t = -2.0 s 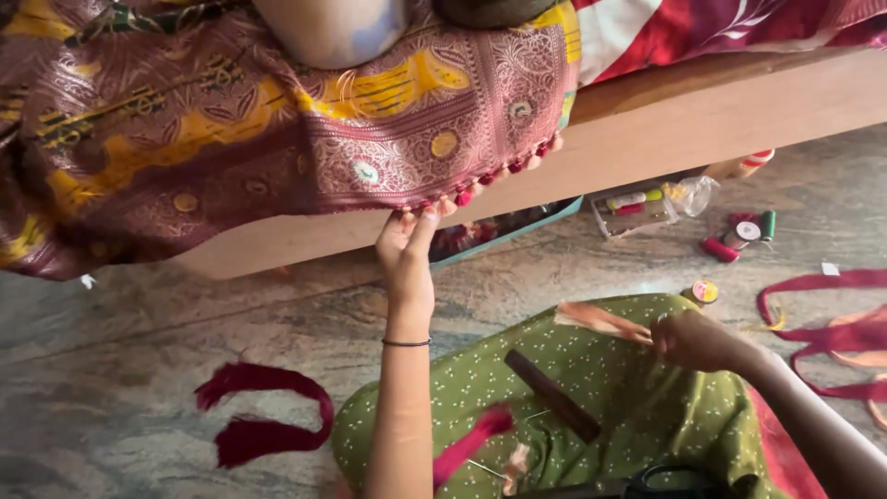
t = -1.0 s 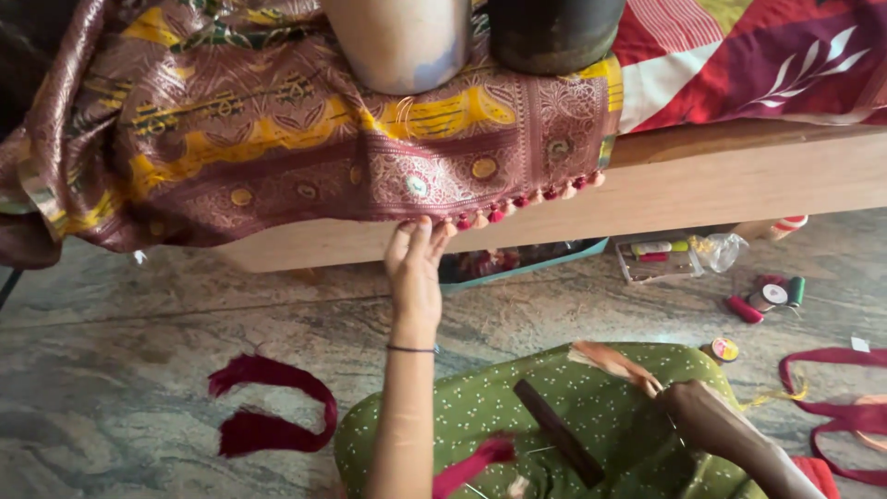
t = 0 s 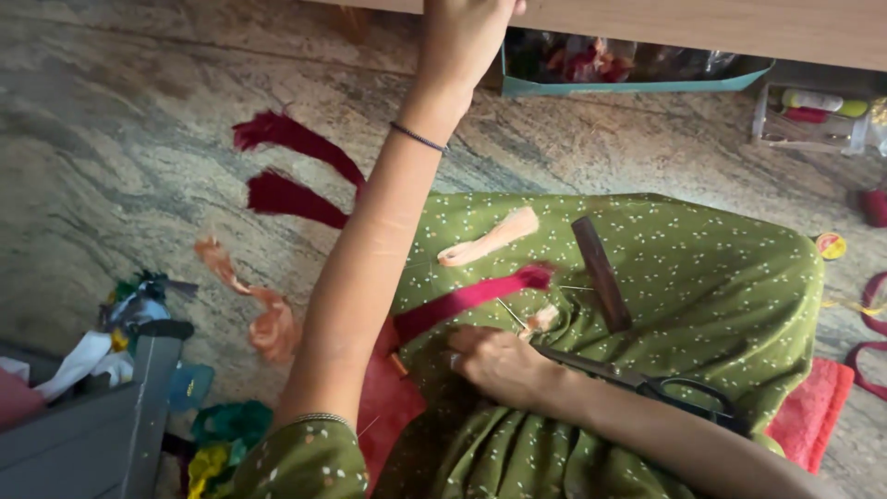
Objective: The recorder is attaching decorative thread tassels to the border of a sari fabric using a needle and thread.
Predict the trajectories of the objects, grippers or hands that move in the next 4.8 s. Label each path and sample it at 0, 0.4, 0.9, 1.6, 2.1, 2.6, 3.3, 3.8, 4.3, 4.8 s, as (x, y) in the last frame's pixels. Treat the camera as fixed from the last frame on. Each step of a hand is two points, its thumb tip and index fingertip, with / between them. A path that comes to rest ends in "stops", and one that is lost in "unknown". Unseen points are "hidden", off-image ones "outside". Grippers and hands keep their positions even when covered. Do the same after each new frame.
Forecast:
crimson thread bundle with needle: (468, 297) (468, 297) (455, 297) (581, 118) (528, 94) (544, 87) (524, 87) (527, 94) (546, 84) (529, 105)
left hand: outside (327, 180)/(336, 174) (314, 194)/(321, 187) outside outside outside outside outside outside outside
right hand: (467, 367)/(456, 359) (386, 353)/(372, 339) (375, 356)/(378, 345) (597, 41)/(593, 21) outside outside outside outside (557, 29)/(556, 20) (551, 25)/(548, 18)

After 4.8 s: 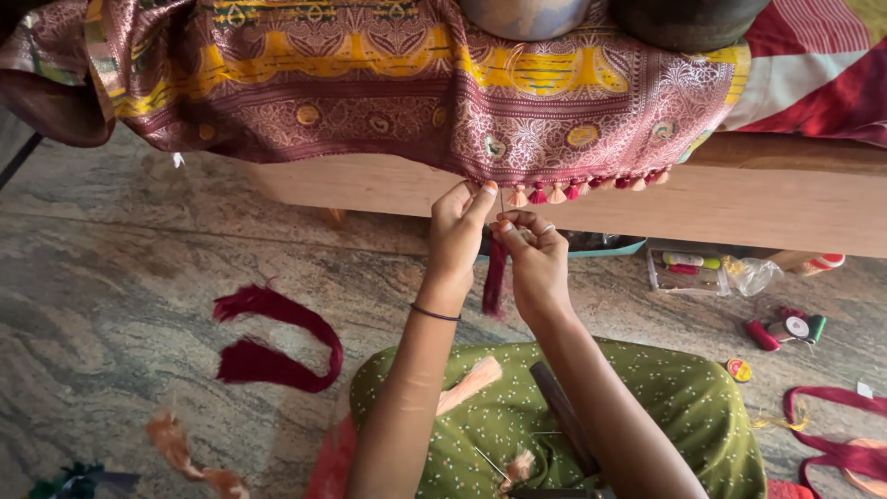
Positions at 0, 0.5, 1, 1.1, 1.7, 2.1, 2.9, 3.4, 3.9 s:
crimson thread bundle with needle: (495, 272) (501, 271) (493, 263) (500, 264) (519, 265) (506, 231) (506, 240) (523, 269) (534, 225)
left hand: (490, 183)/(503, 187) (492, 183)/(502, 187) (494, 191)/(498, 193) (497, 195)/(502, 193) (509, 190)/(510, 194) (532, 205)/(538, 181) (523, 191)/(542, 177) (525, 188)/(543, 190) (523, 193)/(541, 196)
right hand: (505, 223)/(502, 219) (504, 220)/(502, 215) (532, 226)/(536, 218) (530, 202)/(539, 194) (527, 183)/(528, 182) (543, 195)/(543, 187) (537, 174)/(540, 166) (542, 160)/(543, 160) (545, 147)/(542, 146)

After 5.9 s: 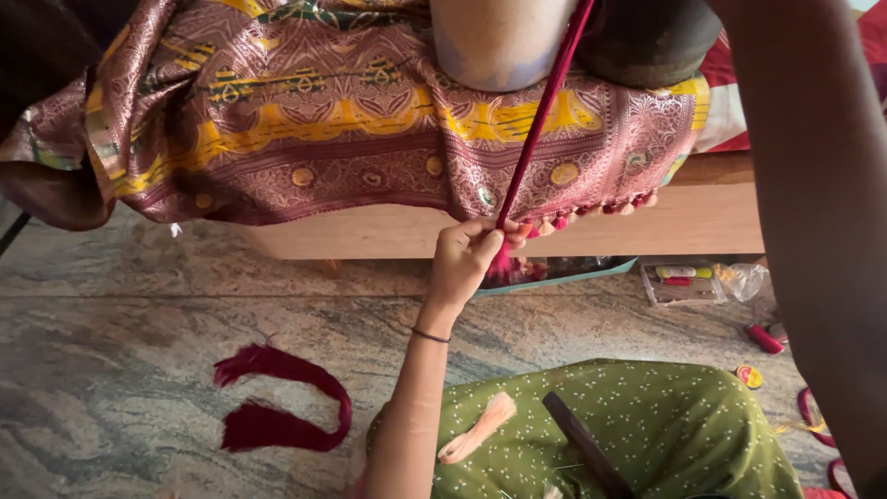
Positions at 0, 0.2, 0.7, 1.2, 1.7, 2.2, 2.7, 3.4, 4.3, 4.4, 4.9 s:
crimson thread bundle with needle: (539, 125) (550, 129) (499, 324) (479, 302) (471, 283) (497, 281) (473, 270) (471, 275) (485, 276) (481, 269) (483, 289)
dark comb: (586, 445) (586, 445) (586, 445) (586, 445) (586, 445) (586, 445) (558, 350) (542, 247) (562, 263) stops
left hand: (499, 232)/(516, 228) (499, 236)/(505, 213) (484, 240)/(467, 248) (481, 241)/(460, 248) (472, 237)/(467, 229) (484, 229)/(497, 238) (483, 227)/(499, 237) (468, 222)/(481, 225) (488, 227)/(486, 234) stops
right hand: (809, 15)/(811, 21) (840, 141)/(840, 144) (507, 482)/(512, 486) (486, 303)/(482, 316) (482, 247)/(470, 250) (521, 296)/(521, 287) (565, 350)/(542, 331) (531, 258)/(505, 248) (535, 238)/(527, 246) (533, 232)/(527, 242) (533, 247)/(529, 251)

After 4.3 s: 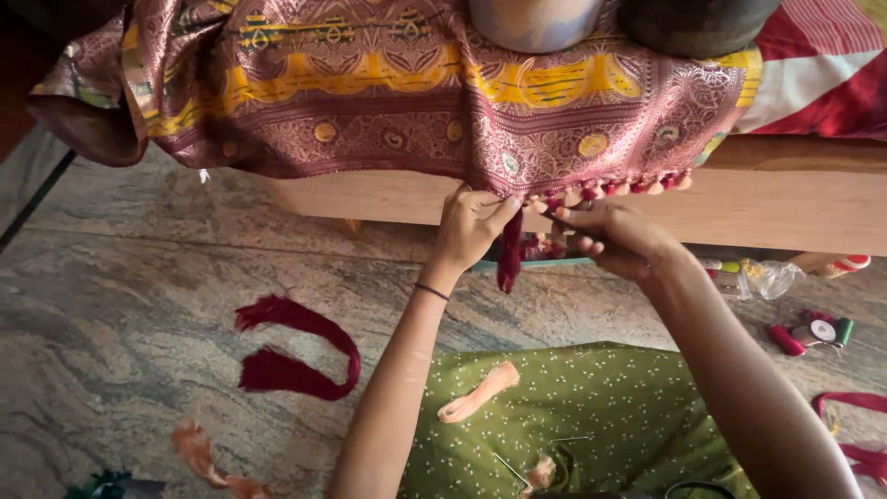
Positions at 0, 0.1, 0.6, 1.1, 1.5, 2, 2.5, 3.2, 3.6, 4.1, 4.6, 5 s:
crimson thread bundle with needle: (510, 249) (506, 242) (507, 262) (501, 240) (510, 276) (495, 244) (506, 262) (491, 268) (494, 249) (492, 266) (494, 253) (491, 261)
dark comb: (596, 238) (599, 238) (597, 239) (590, 252) (592, 335) (568, 407) stops
left hand: (518, 199)/(515, 206) (514, 194)/(518, 200) (512, 197)/(520, 205) (508, 199)/(516, 220) (513, 210)/(529, 218) (502, 231)/(513, 240) (495, 212)/(505, 212) (496, 216)/(495, 214) (502, 217)/(502, 217) (501, 217)/(503, 216) stops
right hand: (565, 214)/(556, 223) (564, 208)/(557, 218) (562, 224)/(557, 228) (562, 241)/(540, 235) (573, 326)/(562, 321) (525, 229)/(519, 220) (505, 221)/(495, 228) (515, 247)/(506, 238) (528, 107)/(545, 62) (544, 78)/(553, 70) (527, 46)/(521, 68) (517, 62)/(512, 73)

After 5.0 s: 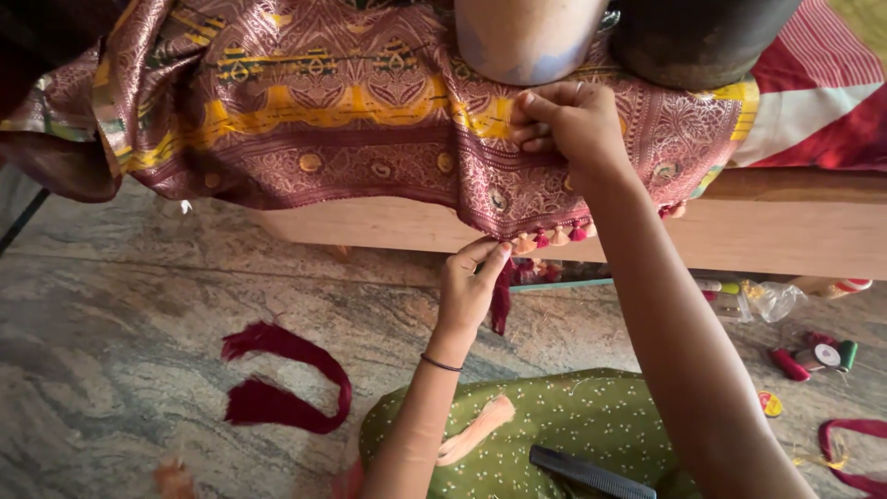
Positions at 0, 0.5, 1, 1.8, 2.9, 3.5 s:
thin gold thread: (521, 100) (524, 98) (522, 107) (519, 111) (506, 176) (536, 255)
right hand: (528, 96)/(522, 106) (531, 95)/(527, 103) (522, 106)/(521, 115) (524, 107)/(523, 117) (537, 165)/(535, 165) (549, 279)/(551, 283)

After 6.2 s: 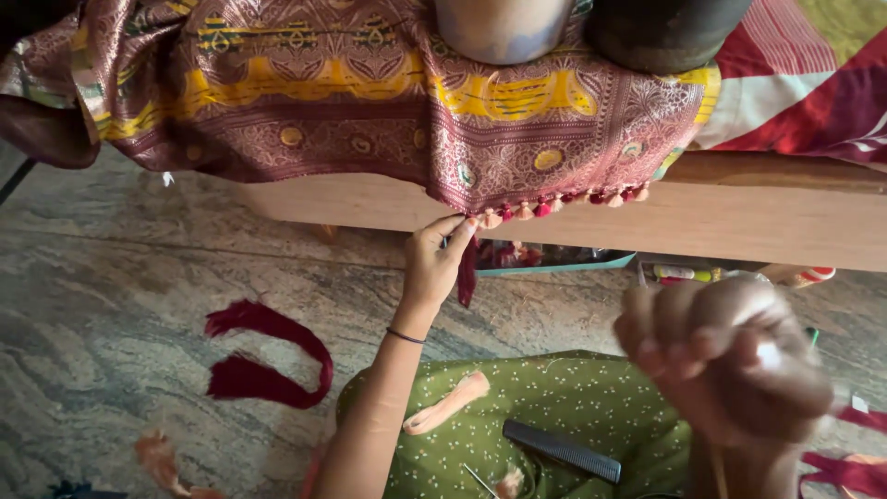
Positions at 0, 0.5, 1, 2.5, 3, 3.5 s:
thin gold thread: (718, 464) hidden hidden (856, 437) (728, 433) (571, 429)

